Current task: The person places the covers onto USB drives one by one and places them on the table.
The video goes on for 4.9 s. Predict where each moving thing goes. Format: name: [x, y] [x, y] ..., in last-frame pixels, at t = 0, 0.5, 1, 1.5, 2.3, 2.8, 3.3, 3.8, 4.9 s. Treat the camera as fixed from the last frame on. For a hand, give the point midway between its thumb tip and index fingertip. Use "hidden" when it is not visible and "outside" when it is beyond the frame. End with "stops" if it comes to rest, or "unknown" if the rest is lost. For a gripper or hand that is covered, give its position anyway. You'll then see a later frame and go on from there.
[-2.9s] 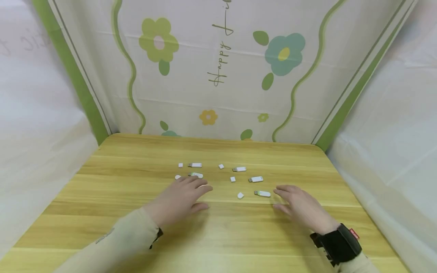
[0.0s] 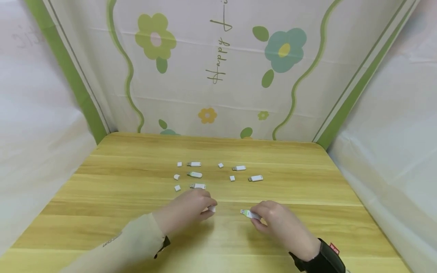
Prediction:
white USB drive with green band: [251, 215] [238, 225] [231, 230] [230, 230] [230, 229] [230, 227] [230, 225] [230, 223] [231, 220]
rounded white USB cap: [213, 209] [208, 221] [213, 225] [215, 227] [219, 227] [220, 226] [221, 224] [221, 222] [221, 219]
left hand: [210, 213] [209, 223] [214, 228] [215, 229] [219, 231] [219, 230] [220, 228] [220, 226] [220, 224]
right hand: [252, 220] [240, 230] [233, 236] [231, 236] [231, 234] [231, 233] [230, 231] [230, 227] [231, 225]

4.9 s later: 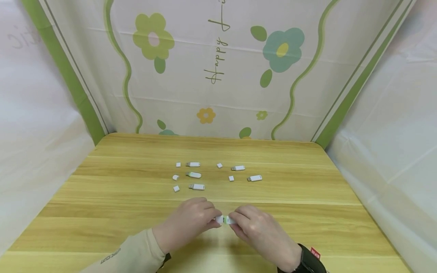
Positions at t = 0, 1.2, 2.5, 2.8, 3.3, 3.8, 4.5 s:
white USB drive with green band: [230, 221] [229, 216] [246, 193] [261, 173] [270, 160] [269, 164] [269, 164]
rounded white USB cap: [220, 219] [223, 216] [240, 192] [256, 173] [266, 160] [266, 163] [264, 164]
left hand: [219, 225] [221, 220] [241, 197] [256, 178] [264, 164] [263, 165] [254, 157]
right hand: [230, 225] [229, 219] [247, 196] [262, 176] [271, 162] stops

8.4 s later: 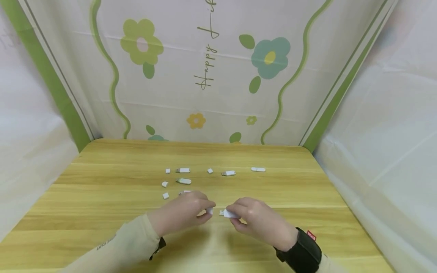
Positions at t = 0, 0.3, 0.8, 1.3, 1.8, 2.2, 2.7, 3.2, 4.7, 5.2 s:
white rectangular USB drive: [229, 214] [227, 216] [226, 218] [225, 218] [224, 215] [224, 212] [222, 214] [221, 218] [248, 208] [263, 184]
square white USB cap: [210, 211] [212, 214] [214, 217] [215, 216] [214, 214] [214, 212] [212, 214] [212, 218] [241, 208] [258, 185]
left hand: [210, 214] [212, 217] [216, 221] [217, 222] [214, 220] [215, 218] [211, 218] [211, 223] [241, 214] [256, 188]
right hand: [230, 219] [227, 221] [225, 223] [223, 222] [222, 220] [223, 215] [221, 220] [222, 222] [249, 213] [265, 188]

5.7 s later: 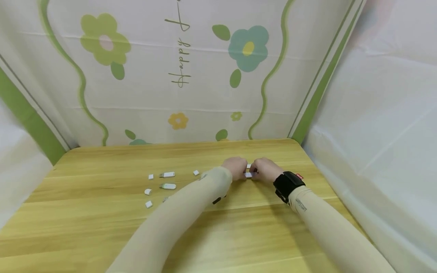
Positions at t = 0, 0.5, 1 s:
left hand: [245, 178] [244, 178] [229, 167]

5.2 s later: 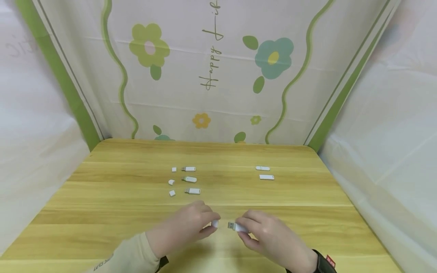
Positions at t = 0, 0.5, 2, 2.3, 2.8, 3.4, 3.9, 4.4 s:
white USB drive: [238, 227] [232, 229] [226, 224] [226, 224] [226, 223] [231, 224] [235, 221] [251, 212]
small white USB cap: [215, 224] [215, 226] [217, 223] [216, 224] [220, 224] [226, 223] [230, 221] [244, 211]
left hand: [216, 227] [218, 229] [217, 226] [215, 227] [215, 228] [221, 228] [227, 226] [243, 217]
right hand: [236, 231] [230, 233] [224, 228] [224, 228] [225, 227] [232, 225] [235, 222] [251, 216]

